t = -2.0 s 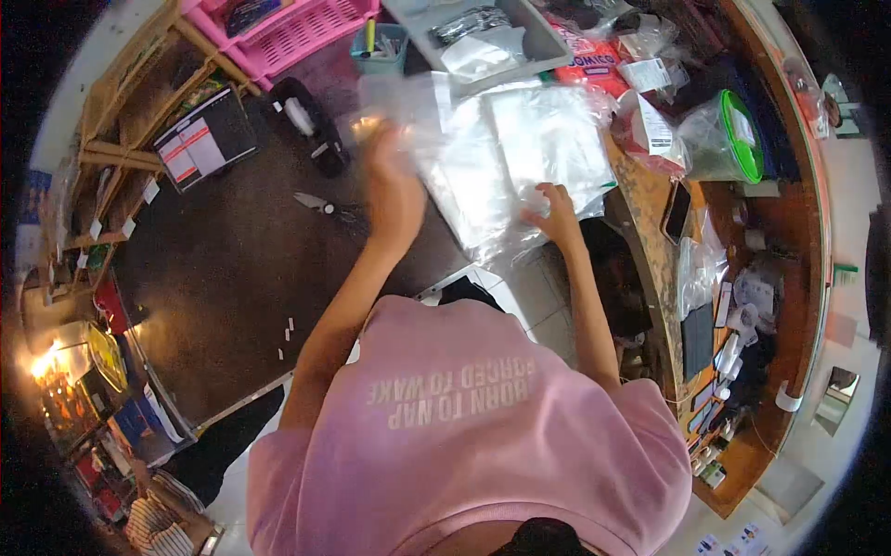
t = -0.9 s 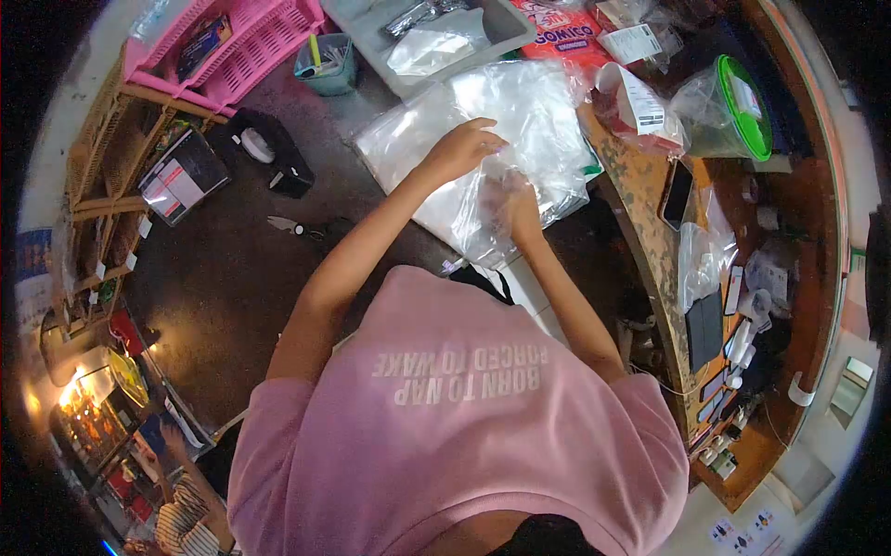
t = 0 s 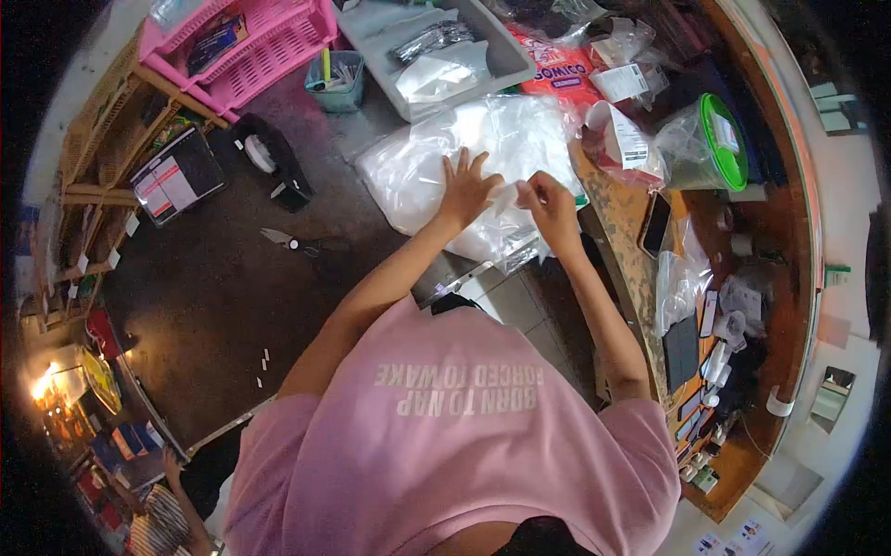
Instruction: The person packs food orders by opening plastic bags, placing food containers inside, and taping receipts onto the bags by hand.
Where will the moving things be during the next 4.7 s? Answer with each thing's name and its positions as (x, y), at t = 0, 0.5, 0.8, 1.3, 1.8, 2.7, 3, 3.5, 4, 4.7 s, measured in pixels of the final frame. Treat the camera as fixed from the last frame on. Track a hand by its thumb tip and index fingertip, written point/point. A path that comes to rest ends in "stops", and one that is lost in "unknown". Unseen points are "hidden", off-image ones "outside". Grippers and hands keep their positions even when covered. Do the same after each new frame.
large clear plastic bag: (487, 174) (661, 168) (530, 175) (374, 225) (280, 301) (212, 329) (258, 296) (252, 278) (261, 302) (261, 299)
left hand: (489, 202)/(500, 180) (501, 243)/(496, 171) (494, 197)/(494, 165) (300, 297)/(305, 288) (272, 339)/(267, 333) (179, 387)/(145, 384) (204, 330)/(212, 327) (222, 330)/(225, 325) (231, 352)/(241, 351) (233, 344)/(238, 344)
right hand: (521, 182)/(527, 197) (821, 149)/(841, 120) (690, 107)/(664, 85) (506, 114)/(510, 113) (290, 297)/(287, 309) (275, 270)/(246, 257) (242, 227)/(238, 210) (440, 73)/(447, 61) (438, 46)/(434, 38) (451, 59)/(455, 51)

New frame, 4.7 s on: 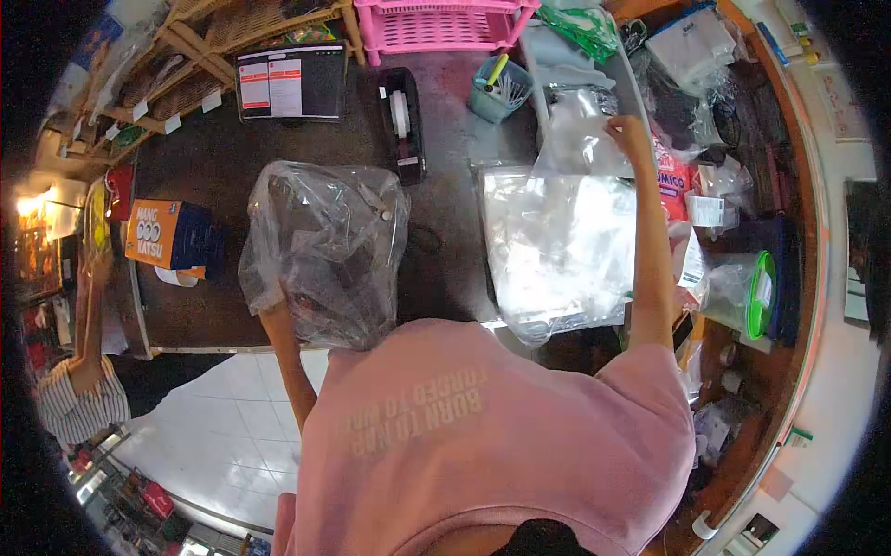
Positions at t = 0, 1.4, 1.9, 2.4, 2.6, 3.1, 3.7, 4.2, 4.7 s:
large clear plastic bag: (327, 250) (317, 266) (327, 256) (336, 254) (291, 288) (270, 283) (260, 299) (240, 313) (234, 317)
small clear plastic bag: (578, 139) (585, 115) (639, 100) (448, 245) (329, 258) (264, 255) hidden hidden hidden
left hand: (281, 282)/(283, 283) (294, 292)/(286, 282) (294, 290)/(276, 286) (292, 280)/(282, 267) (253, 298)/(245, 287) (226, 299)/(222, 286) (212, 324)/(187, 313) (200, 327)/(209, 329) (178, 314)/(188, 301)
right hand: (602, 131)/(608, 124) (620, 111)/(627, 98) (673, 93)/(673, 80) (369, 227)/(353, 210) (330, 228)/(333, 222) (289, 263)/(298, 245) (293, 280)/(300, 261) (116, 291)/(90, 245) (149, 275)/(121, 221)

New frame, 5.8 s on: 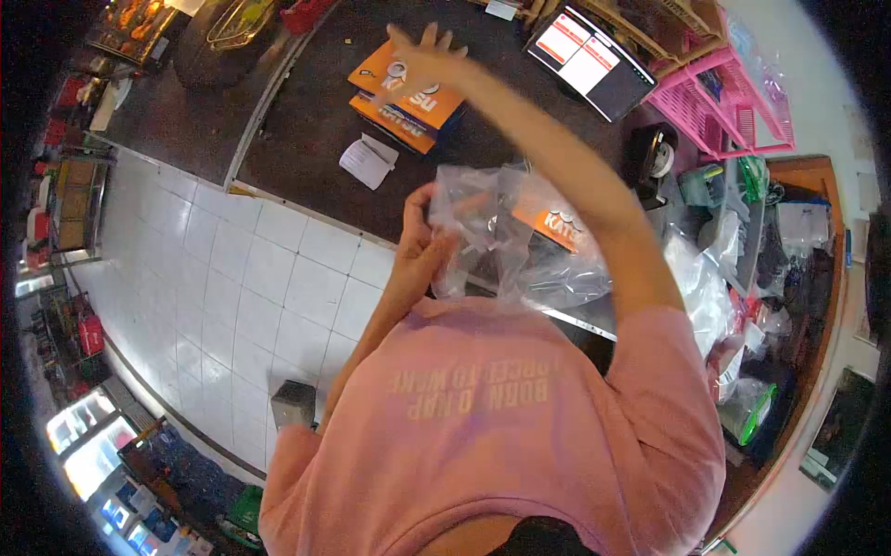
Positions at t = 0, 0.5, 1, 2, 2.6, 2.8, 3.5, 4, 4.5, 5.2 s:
large clear plastic bag: (515, 236) (544, 244) (539, 219) (593, 235) (728, 304) (721, 305) (622, 231) (561, 245) (627, 201) (622, 186)
orange and blue food box: (408, 83) (556, 140) (565, 211) hidden hidden hidden hidden hidden hidden hidden
orange and blue food box: (394, 122) (394, 122) (394, 122) (598, 219) (705, 284) (705, 284) (596, 248) (583, 218) (602, 211) (594, 205)
left hand: (448, 218)/(437, 185) (440, 152)/(447, 137) (470, 174)/(488, 154) (545, 226)/(562, 206) (747, 164)/(728, 125) (731, 288)/(753, 189) (645, 213)/(672, 164) (580, 285)/(578, 226) (614, 217)/(611, 209) (596, 208)/(601, 195)
right hand: (380, 110)/(395, 28) (520, 204)/(566, 81) (572, 233)/(548, 172) (599, 267)/(587, 196) (754, 347)/(792, 308) (737, 254)/(740, 207) (606, 229)/(602, 187) (588, 280)/(608, 233) (629, 192)/(613, 194) (712, 190)/(713, 192)

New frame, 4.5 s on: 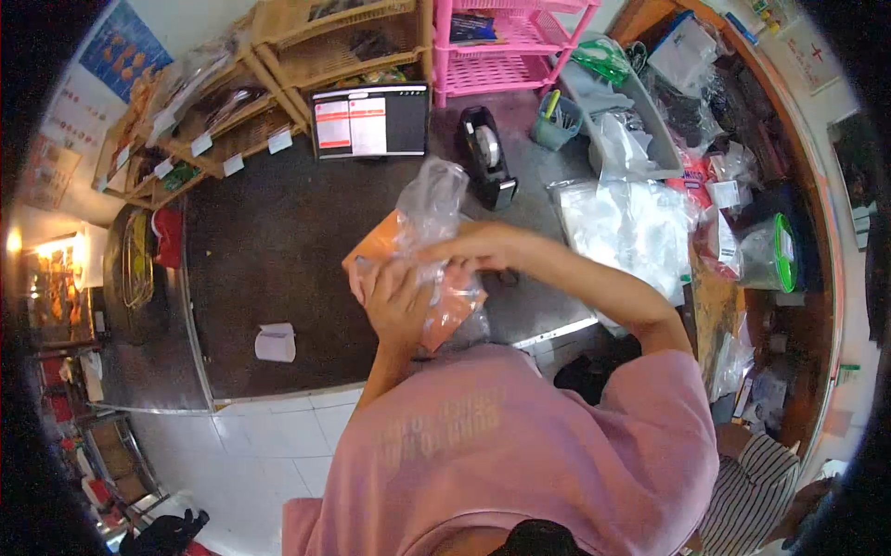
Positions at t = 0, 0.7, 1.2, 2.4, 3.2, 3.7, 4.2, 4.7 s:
large clear plastic bag: (432, 250) (429, 233) (433, 247) (422, 252) (421, 255) (424, 252) (435, 302) (394, 283)
orange and blue food box: (415, 281) (414, 274) (409, 277) (400, 276) (404, 273) (411, 275) (389, 286) (400, 305)
thin cable tie: hidden hidden hidden (371, 179) (389, 125) (389, 169) (390, 223) (393, 286)
left hand: (425, 279)/(417, 276) (415, 277)/(411, 263) (410, 287)/(413, 270) (410, 291)/(405, 284) (411, 285)/(411, 273) (409, 294)/(413, 275) (393, 293)/(405, 277) (377, 291)/(376, 283)
right hand: (427, 242)/(423, 250) (566, 116)/(570, 117) (574, 67)/(571, 61) (389, 159)/(375, 152) (408, 118)/(407, 116) (587, 96)/(589, 93) (403, 276)/(394, 263) (412, 276)/(411, 270)

